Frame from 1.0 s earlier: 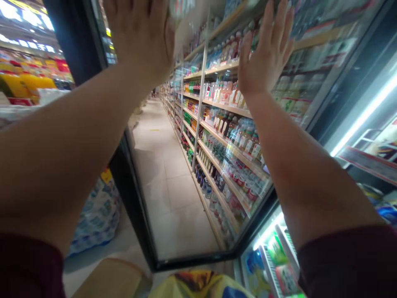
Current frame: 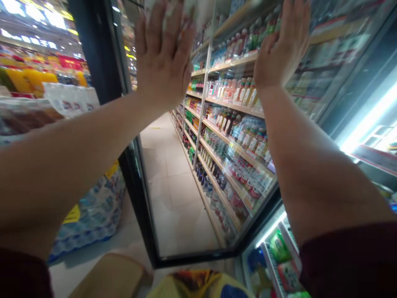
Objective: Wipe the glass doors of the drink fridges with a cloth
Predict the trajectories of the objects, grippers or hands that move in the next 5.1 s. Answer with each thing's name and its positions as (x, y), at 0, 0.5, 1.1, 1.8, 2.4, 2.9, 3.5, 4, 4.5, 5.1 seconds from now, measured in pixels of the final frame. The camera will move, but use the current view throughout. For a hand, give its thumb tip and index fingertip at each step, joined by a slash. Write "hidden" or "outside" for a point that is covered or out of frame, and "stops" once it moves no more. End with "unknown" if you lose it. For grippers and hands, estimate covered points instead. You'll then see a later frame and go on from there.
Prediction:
beige patterned cloth: (177, 12) (190, 32) (175, 33) (158, 34) (177, 26) (204, 35) (232, 44) (235, 38) (284, 32) (339, 26)
left hand: (195, 76)/(199, 29) (201, 91)/(209, 55) unknown
right hand: (277, 42)/outside (273, 41)/(286, 1) (267, 44)/(279, 6) (267, 44)/(274, 12) (267, 40)/(274, 9) (238, 48)/(237, 20) (229, 52)/(231, 22) (236, 46)/(240, 19) (236, 6)/(234, 8) (304, 20)/outside

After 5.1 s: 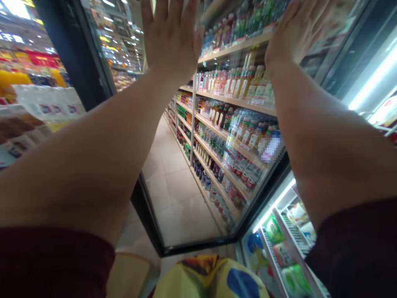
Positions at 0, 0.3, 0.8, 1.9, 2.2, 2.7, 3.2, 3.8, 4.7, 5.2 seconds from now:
beige patterned cloth: (323, 12) (308, 19) (233, 19) (262, 10) (271, 7) (324, 51) (246, 10) (316, 26) (233, 27) (305, 17)
left hand: (203, 35)/outside (203, 31)/outside (196, 31)/outside (206, 32)/outside (206, 32)/outside (203, 32)/outside (210, 32)/outside (202, 31)/outside (198, 33)/outside (195, 36)/outside
right hand: (288, 7)/outside (273, 15)/outside (233, 36)/outside unknown

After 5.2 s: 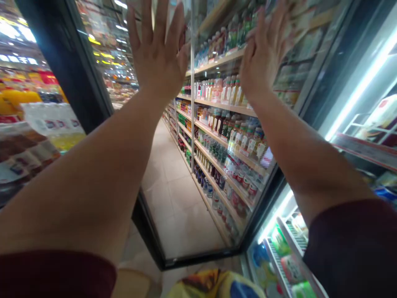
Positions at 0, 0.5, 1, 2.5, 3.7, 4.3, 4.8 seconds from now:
beige patterned cloth: (287, 26) (294, 53) (233, 85) (241, 113) (242, 100) (242, 127) (223, 140)
left hand: (180, 51)/(173, 7) (185, 53)/(178, 8) (185, 51)/(178, 9) (191, 123)/(183, 94) (190, 122)/(182, 96) (191, 123)/(183, 97) (188, 121)/(183, 97)
right hand: (251, 42)/(260, 13) (266, 69)/(271, 44) (220, 112)/(214, 93) (226, 128)/(227, 109) (219, 124)/(225, 99) (232, 139)/(238, 120) (221, 147)/(216, 130)

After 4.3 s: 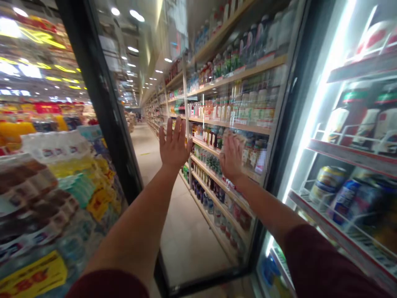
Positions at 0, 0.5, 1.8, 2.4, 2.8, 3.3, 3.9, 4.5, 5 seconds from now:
beige patterned cloth: (234, 141) (219, 152) (270, 132) (221, 134) (212, 135) (226, 122) (231, 90) (262, 103) (259, 143)
right hand: (227, 151)/(230, 135) (219, 159)/(213, 145) (256, 135)/(263, 122) (216, 147)/(209, 134) (211, 147)/(203, 133) (220, 136)/(215, 121) (218, 110)/(215, 92) (248, 114)/(253, 100) (247, 149)/(252, 135)

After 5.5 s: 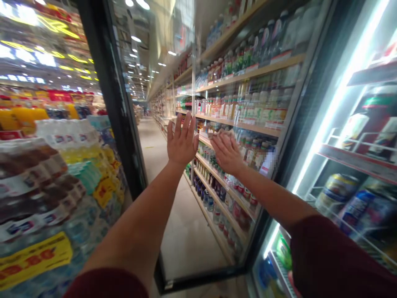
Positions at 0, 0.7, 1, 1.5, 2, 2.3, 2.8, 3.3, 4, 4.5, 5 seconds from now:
beige patterned cloth: (223, 139) (197, 119) (197, 126) (187, 155) (197, 143) (197, 130) (193, 136) (177, 155) (164, 163) (156, 171) (160, 170)
left hand: (198, 136)/(195, 117) (199, 140)/(196, 120) (198, 140)/(202, 126) (198, 160)/(203, 147) (208, 155)/(207, 138) (210, 145)/(210, 126) (205, 147)/(204, 129) (189, 161)/(183, 146) (178, 171)/(171, 156) (170, 178)/(160, 164) (173, 174)/(163, 160)
right hand: (219, 151)/(213, 137) (192, 126)/(190, 108) (220, 129)/(217, 113) (224, 132)/(220, 115) stops

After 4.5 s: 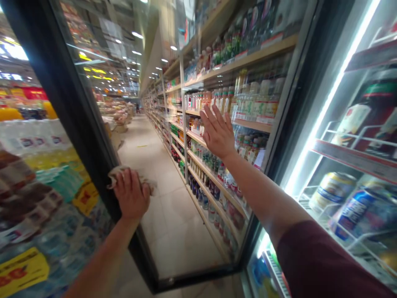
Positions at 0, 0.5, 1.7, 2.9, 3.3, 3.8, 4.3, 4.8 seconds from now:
beige patterned cloth: (129, 180) (134, 178) (159, 140) (166, 167) (142, 193) (144, 198) (144, 182) (144, 163)
left hand: (149, 185)/(135, 170) (151, 181)/(139, 166) (180, 155)/(173, 135) (177, 173)/(181, 158) (155, 191)/(146, 177) (155, 197)/(146, 182) (159, 184)/(148, 169) (164, 170)/(153, 153)

